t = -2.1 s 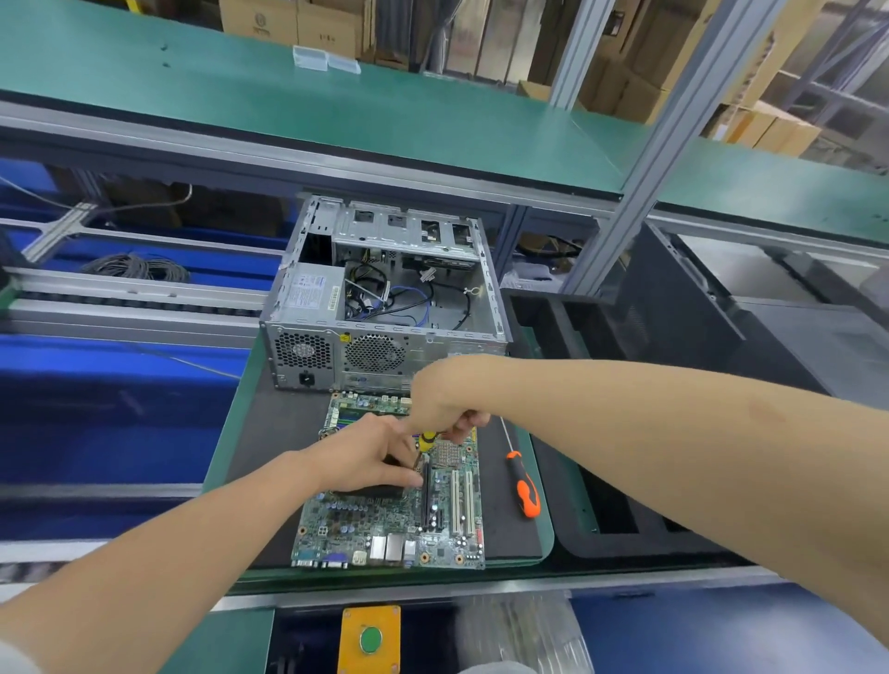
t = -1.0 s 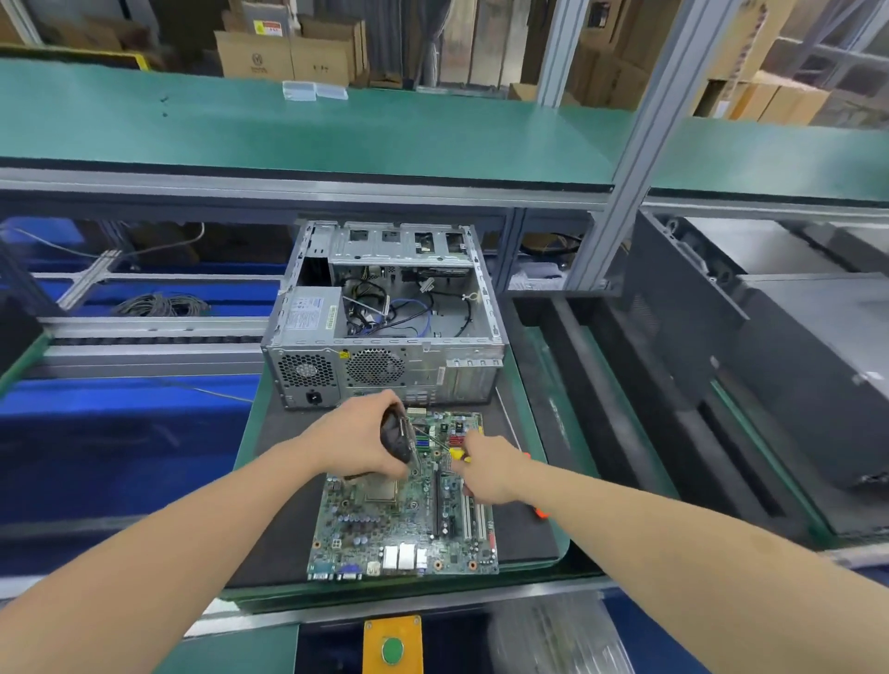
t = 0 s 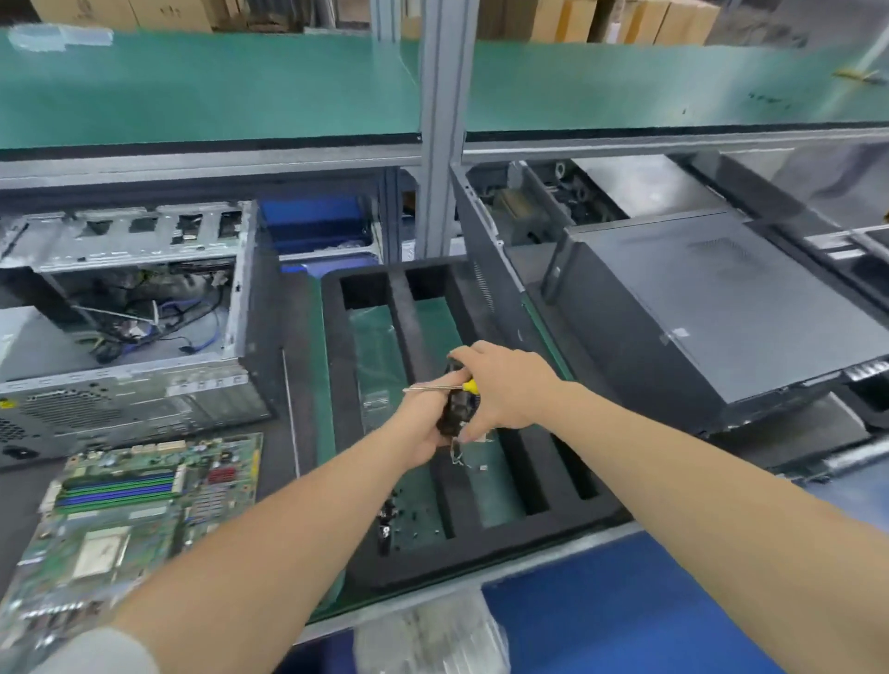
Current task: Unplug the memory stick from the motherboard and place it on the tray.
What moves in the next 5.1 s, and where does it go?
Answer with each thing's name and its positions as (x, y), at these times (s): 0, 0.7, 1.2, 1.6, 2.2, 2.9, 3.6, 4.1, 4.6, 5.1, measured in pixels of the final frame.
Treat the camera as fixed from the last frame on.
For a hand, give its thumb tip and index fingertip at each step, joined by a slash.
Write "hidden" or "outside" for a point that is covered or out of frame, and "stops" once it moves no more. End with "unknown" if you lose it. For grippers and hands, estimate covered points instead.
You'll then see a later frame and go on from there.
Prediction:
cooling fan with heatsink: (457, 410) (480, 460) (483, 453) (488, 434) stops
yellow-handled screwdriver: (467, 386) (476, 426) (479, 416) (368, 455) (251, 532) (254, 513) stops
green memory stick: (118, 479) (118, 479) (118, 479) (118, 479) (118, 479) (118, 479) (118, 479) (118, 479) (112, 454) (226, 394)
left hand: (478, 373)/(481, 388) (474, 431)/(449, 408) (470, 425)/(399, 420) (326, 432)/(341, 417) (60, 506)/(82, 490) (47, 477)/(61, 477) (46, 482)/(65, 471) (41, 481)/(62, 470) (44, 460)/(63, 459) (192, 374)/(170, 357)
right hand: (461, 441)/(455, 359) (491, 468)/(466, 408) (473, 453)/(461, 406) (347, 431)/(346, 443) (236, 490)/(274, 479) (202, 455)/(211, 455) (201, 458)/(217, 457) (202, 458)/(209, 460) (141, 453)/(142, 452) (251, 423)/(248, 425)

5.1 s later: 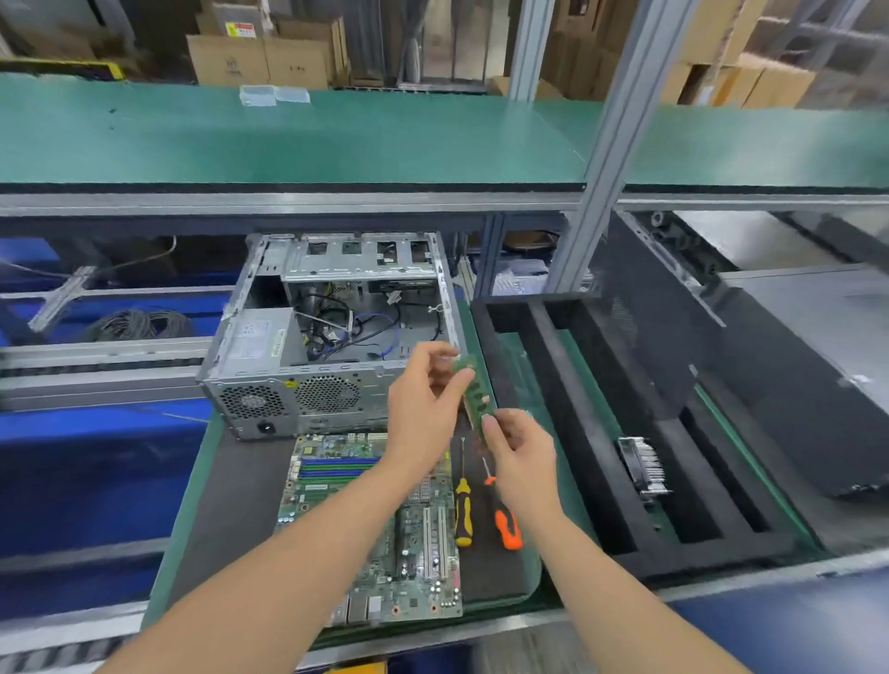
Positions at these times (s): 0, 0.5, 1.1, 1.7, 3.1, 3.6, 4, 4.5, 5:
green memory stick: (475, 393) (542, 378) (510, 367) (510, 368) (509, 389) stops
left hand: (468, 373)/(460, 356) (535, 374)/(525, 349) (509, 383)/(510, 363) (505, 376)/(507, 367) (490, 395)/(501, 371) (487, 416)/(509, 400) (301, 470)/(282, 453) (304, 465)/(300, 461) (309, 473)/(298, 455)
right hand: (486, 421)/(483, 422) (552, 395)/(549, 388) (518, 388)/(518, 379) (523, 378)/(529, 368) (516, 382)/(518, 375) (507, 392)/(502, 388) (409, 456)/(409, 452) (390, 465)/(400, 462) (385, 468)/(404, 459)

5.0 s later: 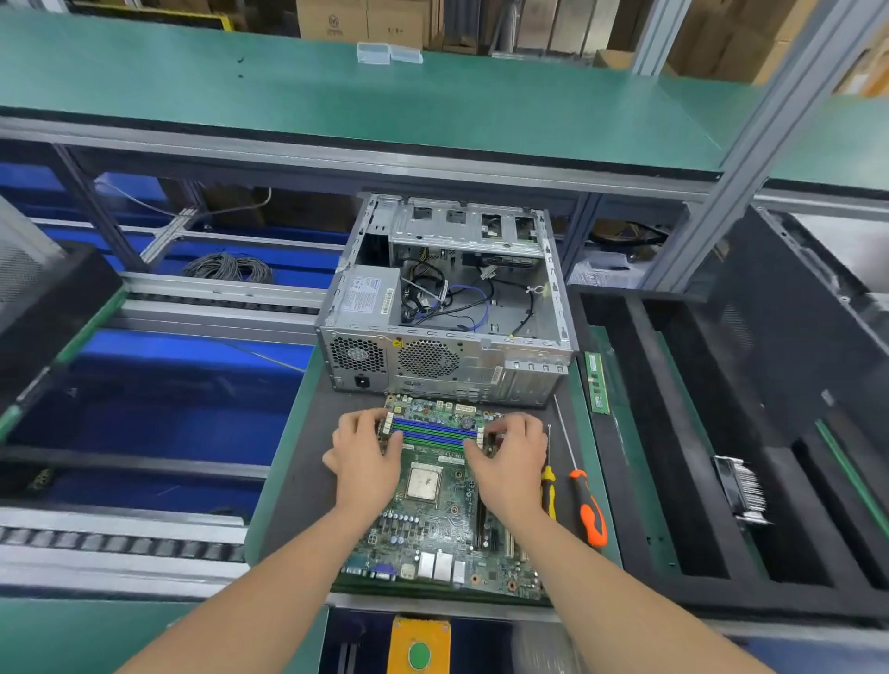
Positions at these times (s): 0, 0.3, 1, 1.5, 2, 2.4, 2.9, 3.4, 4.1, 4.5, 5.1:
square CPU chip: (422, 482) (422, 482) (422, 482) (422, 482) (422, 482) (422, 482) (422, 482) (422, 482) (409, 435) (536, 430) (604, 444)
left hand: (394, 433)/(386, 414) (422, 462)/(418, 420) (415, 465)/(415, 452) (435, 487)/(401, 466) (434, 483)/(405, 466) (433, 482)/(398, 467) (431, 480)/(398, 476) (423, 443)/(411, 470) (400, 419)/(422, 450) (538, 415)/(560, 447) (579, 449)/(595, 439)
right hand: (469, 442)/(488, 437) (430, 502)/(449, 463) (443, 460)/(448, 458) (450, 446)/(452, 456) (451, 446)/(451, 458) (450, 447)/(450, 459) (450, 447)/(451, 460) (447, 453)/(447, 466) (427, 492)/(439, 449) (539, 448)/(543, 417) (618, 458)/(608, 429)

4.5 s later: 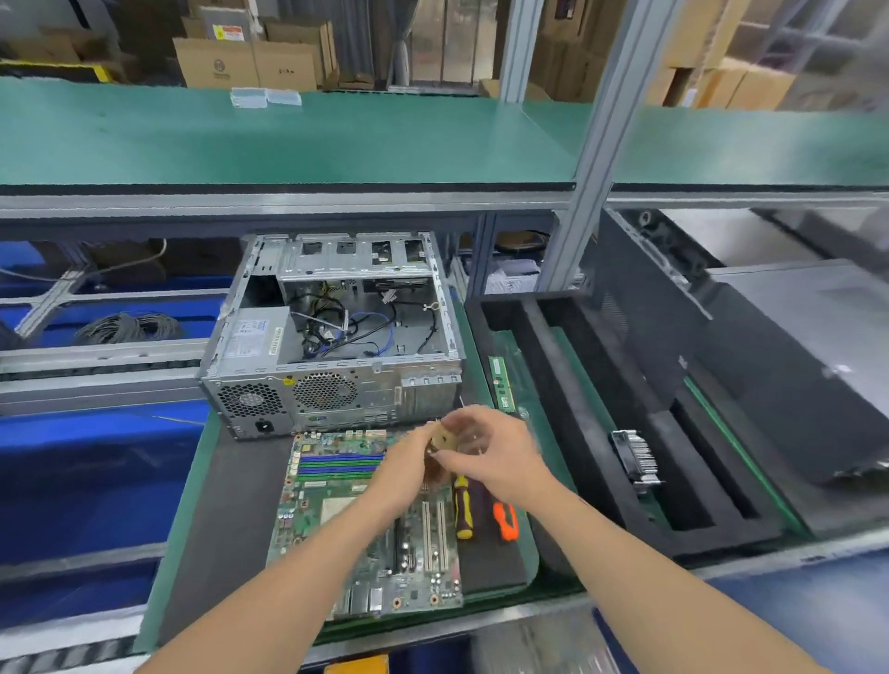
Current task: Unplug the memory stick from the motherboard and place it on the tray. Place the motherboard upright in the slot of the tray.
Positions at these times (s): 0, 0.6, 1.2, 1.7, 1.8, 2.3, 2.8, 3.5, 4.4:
square CPU chip: (442, 439) (522, 438) stops
green motherboard: (368, 521) (368, 521) (368, 521) (368, 521) (368, 521) (368, 521) (368, 521) (364, 528) (440, 498)
left hand: (436, 425)/(461, 451) (491, 449)/(507, 436) (431, 450)/(448, 447) (300, 518)/(322, 476) (302, 520)/(322, 473) (304, 520)/(319, 475) (308, 502)/(301, 466) (297, 465)/(278, 492) (358, 461)/(321, 470)
right hand: (441, 456)/(443, 426) (528, 451)/(518, 425) (470, 446)/(467, 434) (358, 518)/(372, 464) (353, 522)/(371, 464) (350, 533)/(369, 463) (380, 505)/(393, 455) (394, 517)/(401, 469) (493, 465)/(507, 429)

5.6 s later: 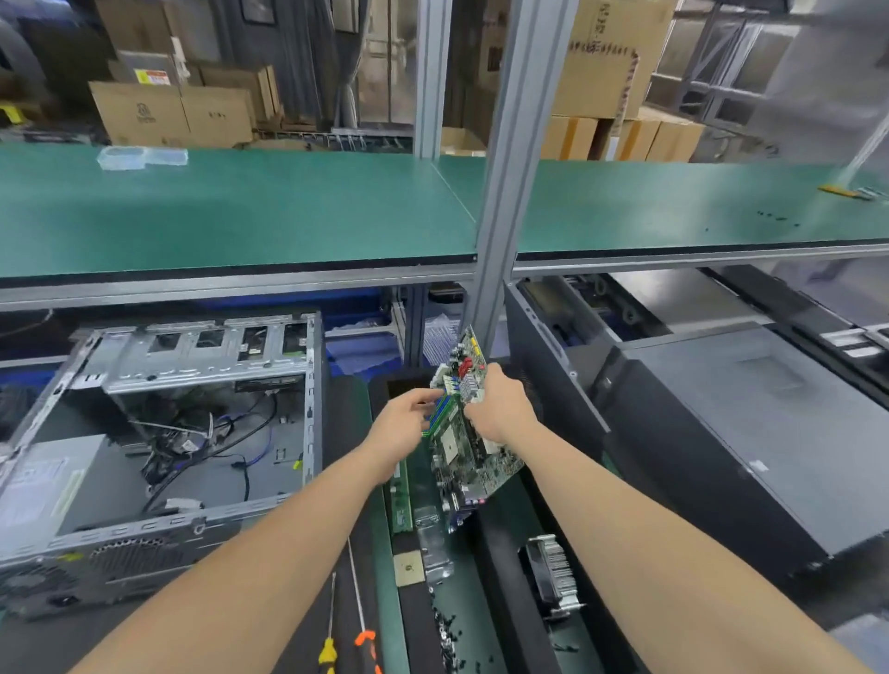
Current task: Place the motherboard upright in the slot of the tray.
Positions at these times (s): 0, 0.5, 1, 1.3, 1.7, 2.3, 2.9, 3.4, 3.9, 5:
green motherboard: (465, 434) (451, 424) (453, 420) (458, 421) (474, 449) (470, 445) (472, 425) (464, 431) (456, 417) (449, 419)
clear plastic packaging: hidden hidden hidden hidden (409, 427) (415, 422) (426, 439) (473, 599) (475, 660) (464, 616)
left hand: (414, 421)/(444, 397) (434, 408)/(447, 391) (426, 400)/(446, 380) (424, 418)/(445, 410) (415, 469)/(417, 433) (425, 467)/(418, 450) (405, 407)/(412, 411) (430, 598)/(440, 613) (475, 619)/(452, 625) (430, 464)/(453, 426)
right hand: (472, 406)/(488, 390) (445, 404)/(456, 379) (451, 386)/(465, 363) (457, 391)/(468, 373) (475, 419)/(484, 395) (470, 424)/(480, 395) (472, 406)/(486, 382) (467, 409)/(473, 386) (463, 402)/(471, 382) (451, 400)/(469, 387)

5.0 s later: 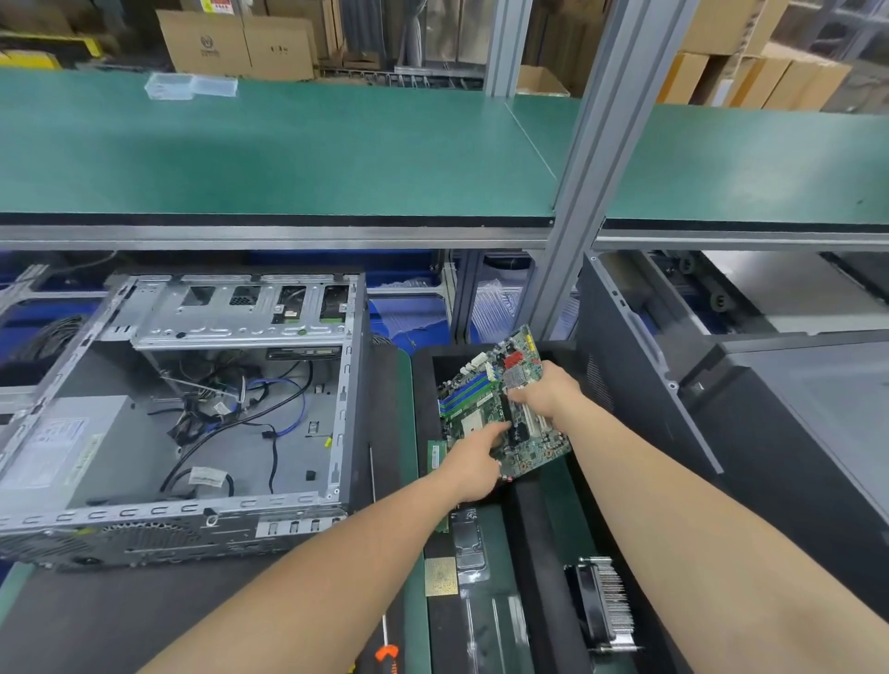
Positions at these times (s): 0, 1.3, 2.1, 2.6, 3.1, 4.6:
yellow-handled screwdriver: hidden (342, 669) outside outside hidden hidden
long orange-handled screwdriver: (386, 652) (390, 596) outside outside outside outside
left hand: (476, 465)/(506, 422) outside/(317, 659) outside outside unknown
right hand: (507, 391)/(528, 378) (381, 672)/outside outside outside outside (232, 591)/(233, 546)

